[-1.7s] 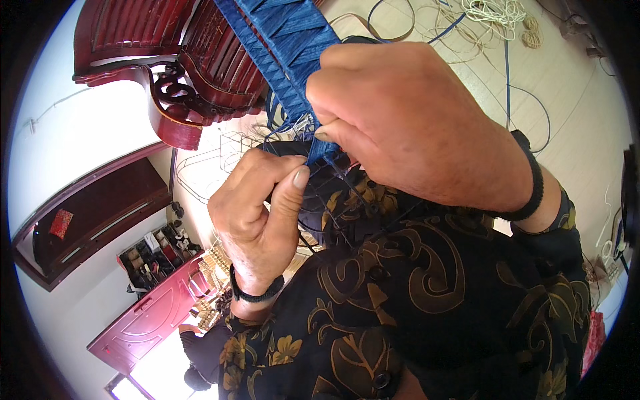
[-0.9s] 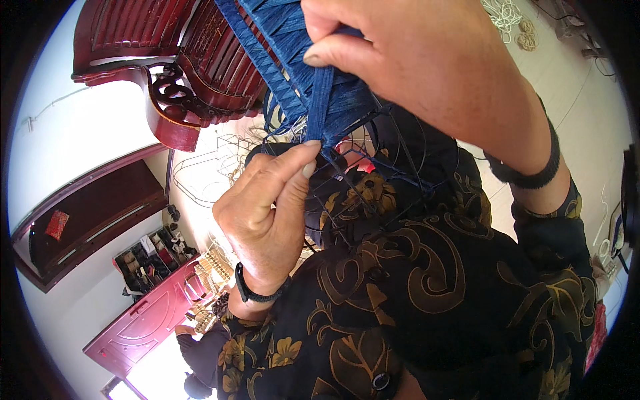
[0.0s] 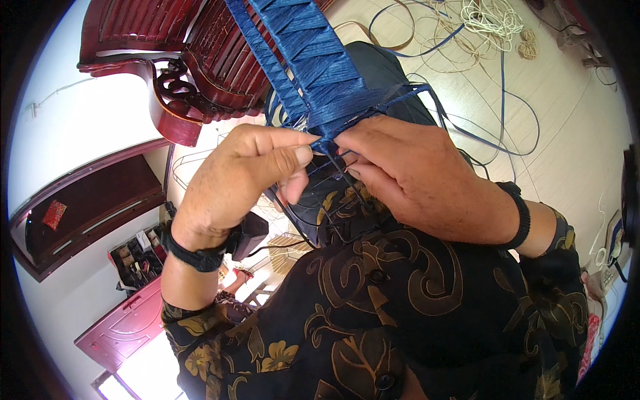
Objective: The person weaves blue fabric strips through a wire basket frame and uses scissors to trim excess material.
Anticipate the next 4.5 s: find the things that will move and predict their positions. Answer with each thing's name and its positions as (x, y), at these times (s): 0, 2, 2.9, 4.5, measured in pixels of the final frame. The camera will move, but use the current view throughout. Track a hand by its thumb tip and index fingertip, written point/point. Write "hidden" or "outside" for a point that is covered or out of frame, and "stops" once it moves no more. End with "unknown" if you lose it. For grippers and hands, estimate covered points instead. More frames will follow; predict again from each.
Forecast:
wire basket frame with blue wrapped handle: (342, 120) (351, 132) (351, 128) (326, 141)
long blue fabric strip: (425, 92) (441, 173) (479, 122) (488, 147)
left hand: (306, 150)/(321, 149) (313, 146)/(328, 145) (319, 157)/(329, 140) (306, 175)/(307, 163)

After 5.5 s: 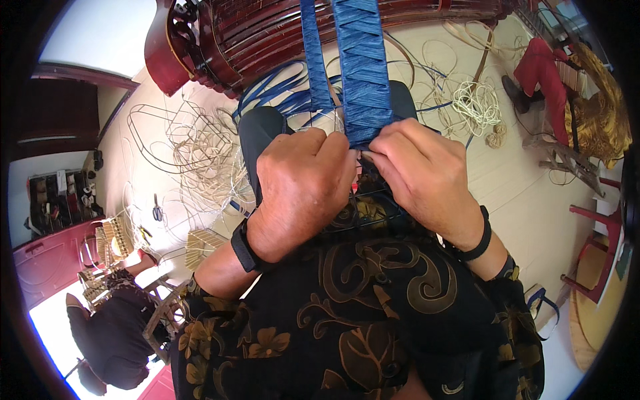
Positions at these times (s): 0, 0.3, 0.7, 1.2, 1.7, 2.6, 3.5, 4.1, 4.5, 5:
long blue fabric strip: (362, 150) (361, 153) (361, 151) (366, 157) (373, 162) (353, 157) (343, 150) stops
left hand: (342, 154)/(336, 152) (345, 155)/(334, 161) (343, 158)/(335, 162) (333, 149)/(340, 142) (332, 155)/(344, 148) (324, 151)/(326, 130) (326, 142)/(325, 155) (323, 142)/(327, 150) (325, 143)/(328, 151) (319, 150)/(325, 142)
right hand: (380, 156)/(385, 150) (380, 160)/(384, 155) (381, 156)/(387, 154) (389, 179)/(396, 168) (384, 183)/(390, 160) (368, 162)/(378, 173) (354, 153)/(358, 168) (355, 156)/(361, 167) (354, 154)/(363, 167) (357, 147)/(362, 165)

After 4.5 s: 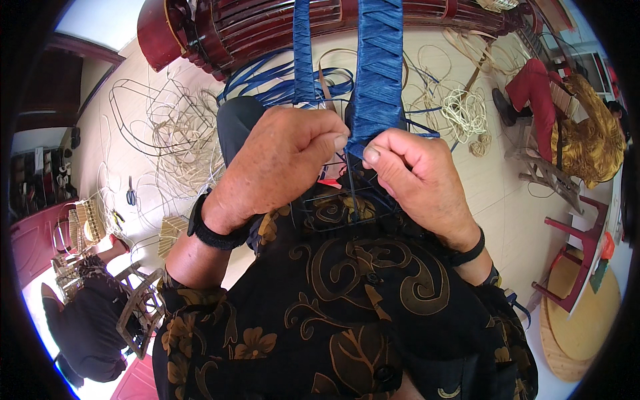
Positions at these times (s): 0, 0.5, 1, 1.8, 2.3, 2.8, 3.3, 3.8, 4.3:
wire basket frame with blue wrapped handle: (364, 134) (367, 128) (363, 121) (366, 116) (364, 122) (365, 134) (366, 132) (361, 121) (367, 131)
long blue fabric strip: (357, 149) (359, 146) (376, 147) (351, 139) (347, 141) (362, 150) (357, 150) (363, 147) (353, 146)
left hand: (336, 137)/(335, 145) (328, 143)/(334, 136) (324, 153)/(341, 130) (321, 157)/(338, 133) (338, 152)/(328, 147) (339, 150)/(327, 154) (333, 150)/(324, 153) (317, 141)/(335, 138) (315, 142)/(329, 137)
right hand: (367, 152)/(372, 166) (371, 145)/(372, 164) (368, 154)/(373, 140) (368, 144)/(364, 138) (363, 146)/(374, 136) (368, 166)/(374, 152) (367, 160)/(371, 146) (366, 148)/(363, 135) (375, 158)/(370, 150)

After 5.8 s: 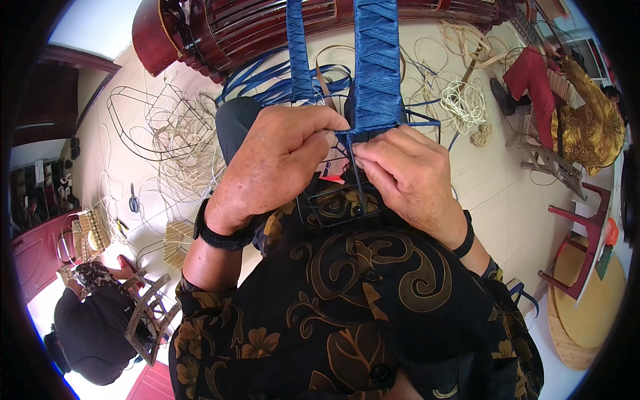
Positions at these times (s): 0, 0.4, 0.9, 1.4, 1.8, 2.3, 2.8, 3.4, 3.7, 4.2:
wire basket frame with blue wrapped handle: (370, 128) (370, 128) (369, 122) (374, 119) (372, 114) (347, 131) (366, 108) (370, 126) stops
long blue fabric strip: (352, 143) (357, 141) (353, 136) (362, 134) (358, 131) (358, 125) (356, 130) (359, 141) stops
left hand: (322, 136)/(337, 131) (325, 136)/(338, 130) (327, 137)/(339, 131) (329, 136)/(346, 130) (326, 134)/(344, 129) (317, 93)/(335, 108) (340, 137)/(340, 132) (340, 140)/(336, 142) (339, 140)/(337, 137) (343, 143)/(337, 128)
right hand: (364, 162)/(363, 150) (375, 154)/(378, 143) (370, 146)/(372, 138) (371, 139)/(379, 135) (376, 138)/(377, 126) (367, 128)/(365, 115) (370, 137)/(372, 125) (379, 157)/(375, 143) (379, 161)/(380, 149) (382, 167)/(377, 152)

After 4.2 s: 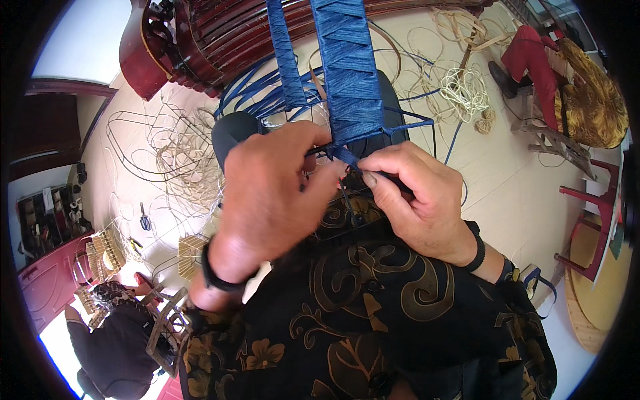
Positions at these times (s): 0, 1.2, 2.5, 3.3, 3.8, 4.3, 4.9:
wire basket frame with blue wrapped handle: (356, 138) (358, 139) (355, 139) (356, 136) (355, 134) (353, 137) (336, 140)
long blue fabric strip: (346, 156) (355, 159) (346, 159) (348, 158) (349, 156) (359, 161) (415, 163)
left hand: (329, 159)/(322, 143) (335, 146)/(322, 163) (336, 145)/(318, 167) (336, 148)/(327, 158) (336, 147)/(327, 161) (327, 145)/(319, 161) (299, 142)/(292, 156)
right hand: (374, 177)/(366, 164) (376, 170)/(377, 156) (362, 162)/(358, 156) (366, 163)/(364, 151) (369, 158)/(368, 150) (390, 163)/(391, 155) (500, 162)/(493, 159)

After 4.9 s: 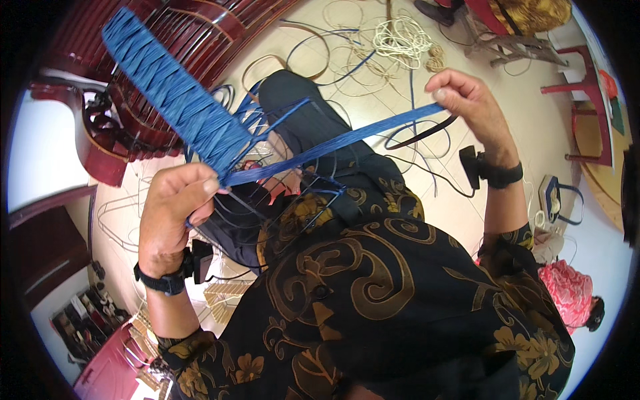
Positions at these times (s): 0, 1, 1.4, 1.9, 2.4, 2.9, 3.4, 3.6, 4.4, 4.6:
wire basket frame with blue wrapped handle: (245, 160) (243, 148) (234, 171) (196, 267) (185, 312) (185, 350) (183, 362) (177, 361) (158, 353) (163, 353)
long blue fabric strip: (345, 139) (331, 195) (369, 134) (333, 117) (265, 132) (165, 329) (156, 343) (149, 339) (149, 332) (159, 333)
left hand: (212, 179)/(217, 191) (224, 180)/(222, 194) (252, 198)/(241, 209) (215, 285)/(221, 287) (186, 318)/(203, 329) (187, 374)/(198, 370) (196, 389)/(209, 390) (192, 388)/(200, 389) (176, 389)/(180, 385) (178, 389)/(178, 384)
right hand: (435, 93)/(428, 93) (407, 141)/(412, 148) (401, 144)/(408, 151) (360, 98)/(370, 104) (309, 88)/(321, 91) (181, 102)/(190, 95) (104, 253)/(103, 243) (60, 280)/(63, 273) (123, 283)/(124, 278) (138, 277)/(140, 273)

